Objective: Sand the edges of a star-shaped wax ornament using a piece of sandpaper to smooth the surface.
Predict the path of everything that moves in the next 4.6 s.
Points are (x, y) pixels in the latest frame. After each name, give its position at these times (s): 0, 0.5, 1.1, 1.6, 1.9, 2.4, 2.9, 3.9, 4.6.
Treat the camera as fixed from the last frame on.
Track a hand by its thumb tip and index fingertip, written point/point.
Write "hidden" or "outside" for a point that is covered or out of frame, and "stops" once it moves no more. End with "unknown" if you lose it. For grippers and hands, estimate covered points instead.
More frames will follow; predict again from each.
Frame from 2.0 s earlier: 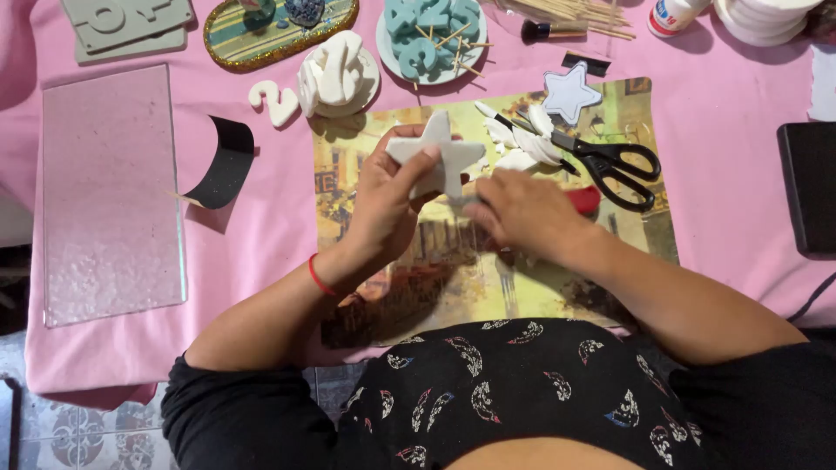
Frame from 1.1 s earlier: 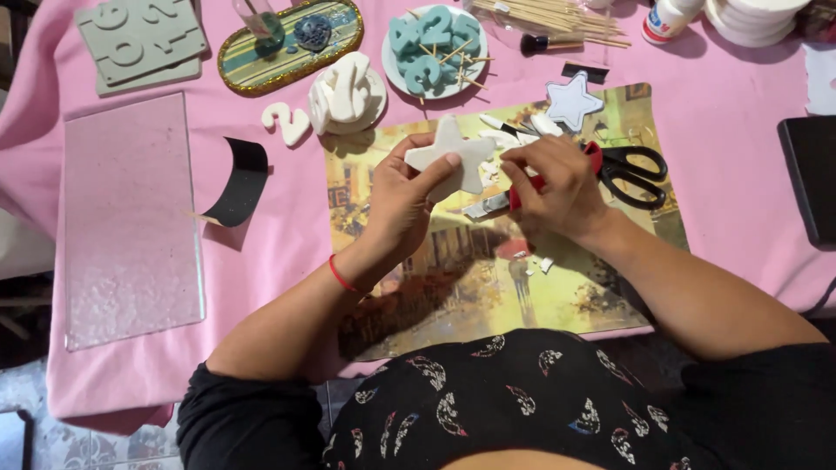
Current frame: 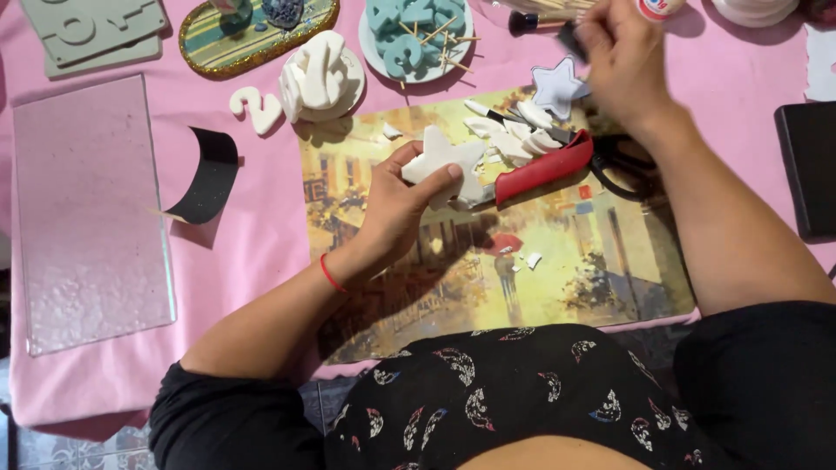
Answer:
white wax star ornament: (444, 166) (450, 174) (442, 174) (448, 179) (450, 178) (439, 169) (447, 172) (469, 202) (473, 213)
small folded sandpaper piece: (573, 40) (491, 155) (470, 169) (477, 165) hidden hidden hidden hidden (482, 167)
left hand: (452, 174)/(448, 153) (474, 180)/(454, 168) (465, 183)/(452, 175) (474, 189)/(455, 176) (468, 189)/(450, 173) (466, 176)/(450, 164) (470, 182)/(452, 167) (478, 217)/(464, 201) (480, 215)/(473, 197)
right hand: (588, 30)/(585, 29) (494, 138)/(478, 148) (497, 165)/(477, 173) (491, 166)/(481, 167) (518, 133)/(491, 142) (522, 128)/(498, 133) (524, 126)/(499, 135) (528, 155)/(493, 150) (500, 184)/(484, 177)

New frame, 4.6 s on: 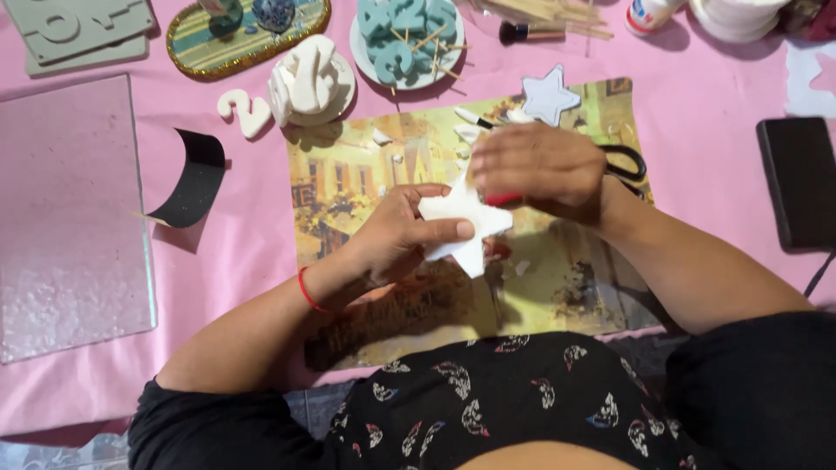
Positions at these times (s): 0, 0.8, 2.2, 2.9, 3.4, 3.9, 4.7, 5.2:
white wax star ornament: (465, 223) (468, 231) (445, 205) (430, 207) (432, 208) (435, 201) (445, 196) (435, 188)
small folded sandpaper piece: (470, 179) (480, 176) hidden (444, 192) (446, 193) (450, 179) (458, 182) (464, 185)
left hand: (471, 226)/(465, 208) (481, 237)/(476, 215) (459, 214)/(450, 193) (454, 211)/(444, 194) (450, 214)/(446, 213) (449, 210)/(439, 216) (457, 219)/(452, 218) (475, 209)/(461, 203)
right hand: (489, 195)/(475, 188) (500, 193)/(489, 184) (486, 172)/(470, 158) (464, 236)/(451, 200) (474, 216)/(448, 194) (467, 203)/(450, 179) (483, 181)/(478, 161) (487, 199)/(469, 188)

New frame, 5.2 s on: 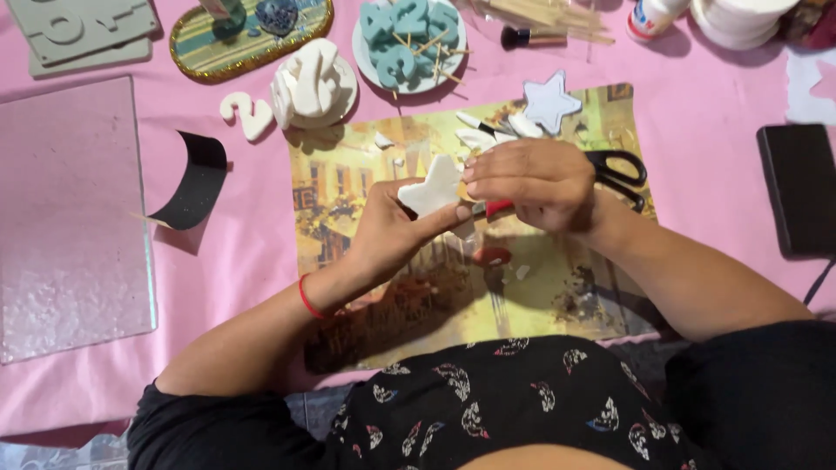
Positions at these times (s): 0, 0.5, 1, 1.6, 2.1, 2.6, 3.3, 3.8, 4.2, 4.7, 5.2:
small folded sandpaper piece: (466, 189) hidden hidden (477, 187) hidden hidden hidden (465, 186) (445, 186) (449, 181) (452, 175)
left hand: (477, 214)/(463, 207) (473, 203)/(455, 187) (466, 202)/(448, 183) (463, 201)/(444, 182) (467, 200)/(449, 178) (461, 201)/(448, 185) (455, 202)/(440, 186) (465, 194)/(439, 192) (467, 201)/(434, 194) stops
right hand: (489, 204)/(471, 193) (517, 153)/(487, 158) (507, 141)/(485, 152) (504, 174)/(483, 187) (508, 146)/(488, 157) (501, 168)/(479, 159) (494, 178)/(469, 196) (505, 206)/(471, 187) (480, 218)/(448, 189) (485, 191)/(462, 164) (469, 207)/(447, 177)

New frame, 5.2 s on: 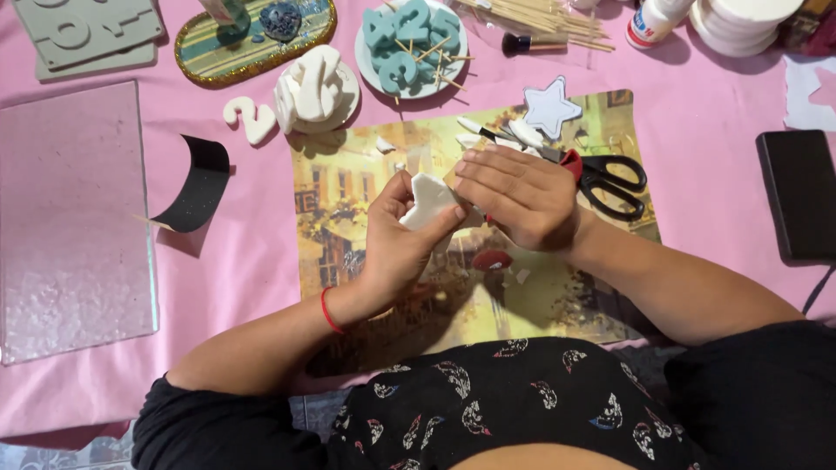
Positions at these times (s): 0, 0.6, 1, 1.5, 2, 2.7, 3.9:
white wax star ornament: (434, 205) (437, 200) (443, 202) (446, 204) (441, 201) (464, 226) (457, 225)
small folded sandpaper piece: (455, 180) hidden hidden hidden hidden (493, 187) (470, 198)
left hand: (465, 202)/(431, 197) (463, 199)/(431, 191) (474, 206)/(439, 192) (473, 211)/(440, 200) (470, 206)/(436, 194) (471, 219)/(463, 204) (474, 223)/(462, 205)
right hand: (470, 212)/(450, 182) (482, 169)/(474, 161) (514, 159)/(486, 158) (506, 147)/(490, 154) (503, 148)/(489, 151) (514, 186)/(498, 187) (498, 208)/(477, 206)

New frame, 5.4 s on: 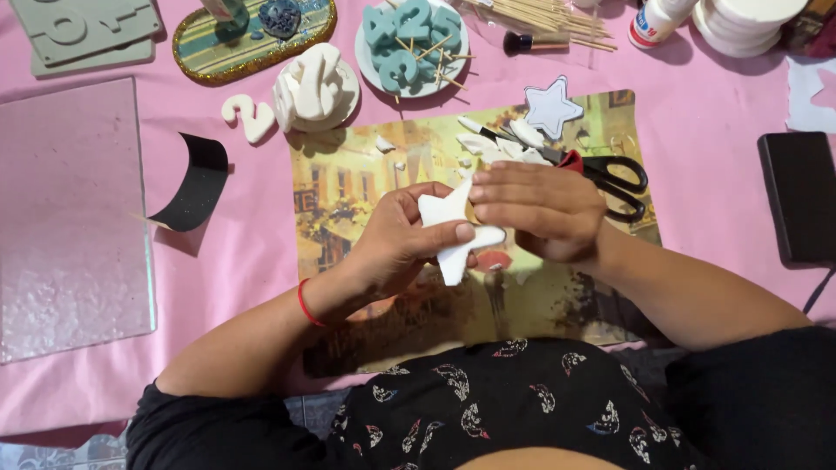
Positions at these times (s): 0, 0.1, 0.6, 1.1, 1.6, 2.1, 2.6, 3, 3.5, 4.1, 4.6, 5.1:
white wax star ornament: (457, 230) (461, 231) (458, 228) (454, 224) (455, 205) (445, 207) (439, 209) (445, 212) (449, 201) stops
small folded sandpaper piece: (472, 209) (470, 207) (465, 198) (513, 150) (502, 188) (465, 182) hidden hidden hidden hidden hidden hidden
left hand: (463, 233)/(453, 214) (473, 228)/(462, 212) (469, 224)/(462, 210) (454, 206)/(465, 193) (382, 153)/(471, 170) (466, 217)/(467, 211) (457, 219)/(465, 217) (463, 223)/(468, 222) (461, 215)/(463, 212) (464, 221)/(467, 219) (460, 221)/(463, 216) (458, 218)/(459, 217)
right hand: (500, 215)/(476, 216) (484, 194)/(485, 175) (488, 209)/(471, 202) (519, 166)/(511, 150) (489, 186)/(489, 193) (512, 206)/(464, 192) (495, 222)/(453, 198) (487, 211)/(457, 194) (484, 189)/(463, 164) (486, 194)/(464, 177) (486, 183)/(458, 184) (489, 186)/(461, 177)

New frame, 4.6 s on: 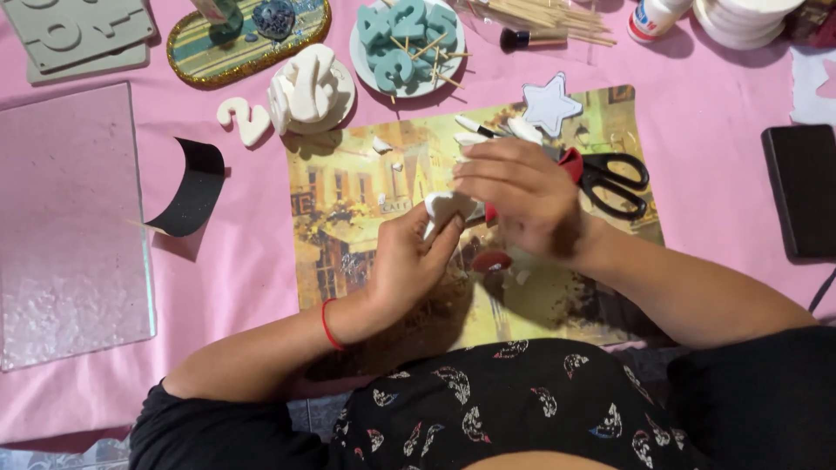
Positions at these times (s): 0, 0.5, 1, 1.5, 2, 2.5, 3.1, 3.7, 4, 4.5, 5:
left hand: (457, 222)/(460, 217) (455, 219)/(456, 218) (452, 227)/(453, 222) (449, 227)/(453, 225) (454, 216)/(460, 210) (458, 218)/(459, 221) (461, 215)/(462, 215) (472, 216)/(468, 221) (464, 210)/(458, 215) (472, 229)/(459, 203) (456, 231)/(458, 205)
right hand: (482, 184)/(453, 185) (485, 186)/(457, 177) (493, 184)/(457, 171) (485, 196)/(453, 193) (495, 220)/(452, 203) (482, 177)/(465, 173) (491, 197)/(453, 196) (482, 207)/(458, 191) (497, 168)/(476, 177) (471, 213)/(466, 197) (485, 194)/(462, 186)

